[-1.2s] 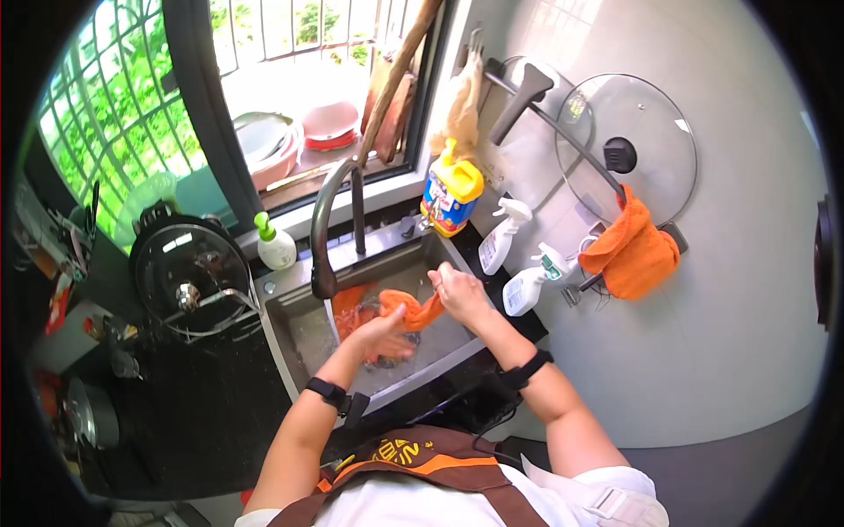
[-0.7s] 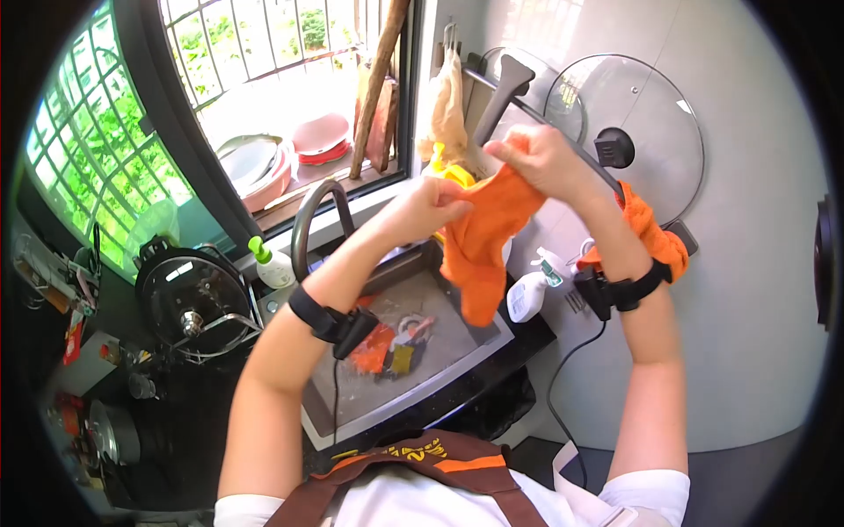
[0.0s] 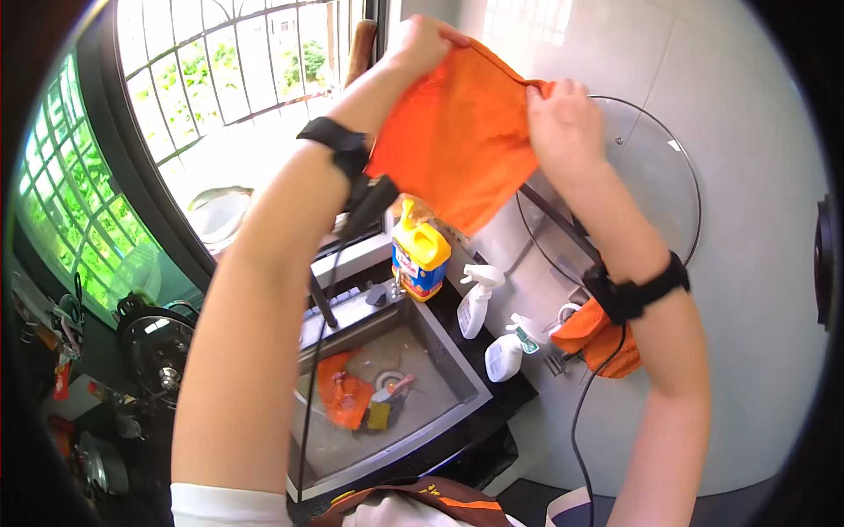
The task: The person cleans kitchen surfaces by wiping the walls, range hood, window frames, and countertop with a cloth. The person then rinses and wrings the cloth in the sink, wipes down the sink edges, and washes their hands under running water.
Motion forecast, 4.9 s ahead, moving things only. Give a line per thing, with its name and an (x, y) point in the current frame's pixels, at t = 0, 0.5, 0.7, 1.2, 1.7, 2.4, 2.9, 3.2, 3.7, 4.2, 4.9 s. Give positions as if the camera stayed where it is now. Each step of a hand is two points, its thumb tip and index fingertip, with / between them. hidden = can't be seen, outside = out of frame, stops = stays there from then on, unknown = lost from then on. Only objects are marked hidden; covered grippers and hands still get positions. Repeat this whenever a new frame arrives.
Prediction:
orange cleaning cloth: (459, 132) (489, 188) (487, 168) stops
small orange rag: (342, 391) (342, 391) (342, 391) (337, 427) (302, 431) (302, 431) (302, 431) (302, 431) (302, 431) (302, 431) (312, 439)
orange-handled white scrub brush: (392, 390) (392, 390) (392, 390) (392, 390) (366, 379) (361, 382) (375, 378) (408, 124) (422, 81) (416, 95) hidden
left hand: (455, 45)/(466, 46) (365, 317)/(367, 308) (331, 413)/(337, 409) (329, 423)/(336, 418) (347, 414)/(323, 394) (344, 389)/(359, 396) (347, 417)/(345, 412) (343, 433)/(341, 429) (334, 443)/(333, 439) (336, 430)/(337, 430) (310, 437)/(317, 438)
right hand: (532, 109)/(530, 95) (406, 372)/(406, 366) (359, 404)/(353, 392) (350, 400)/(349, 392) (380, 388)/(383, 388) (359, 363)/(356, 356) (377, 364)/(378, 359) (382, 145)/(398, 126) (407, 82)/(413, 92) (392, 117)/(415, 118) (327, 460)/(325, 456)

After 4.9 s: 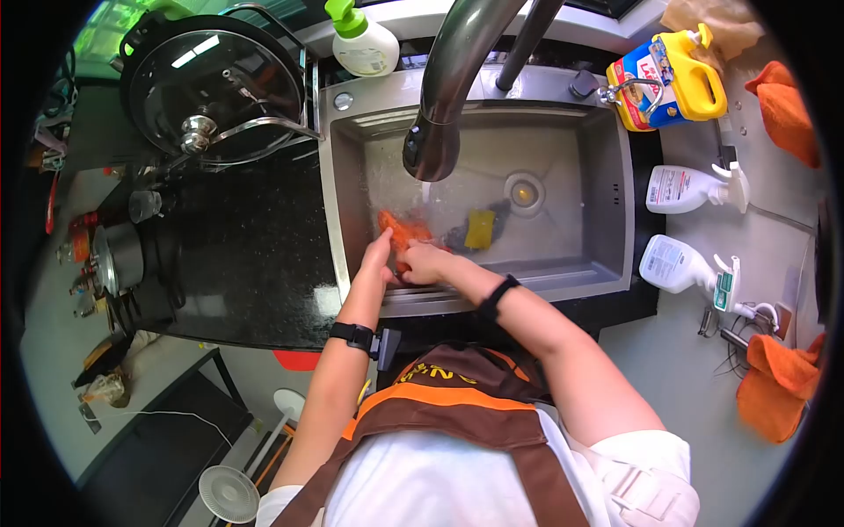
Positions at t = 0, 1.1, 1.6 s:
small orange rag: (402, 237) hidden (467, 262)
left hand: (393, 224)/(401, 227) (478, 237)/(471, 235) (487, 257)/(476, 244)
right hand: (410, 271)/(407, 262) (451, 203)/(456, 208) (562, 116)/(578, 71)

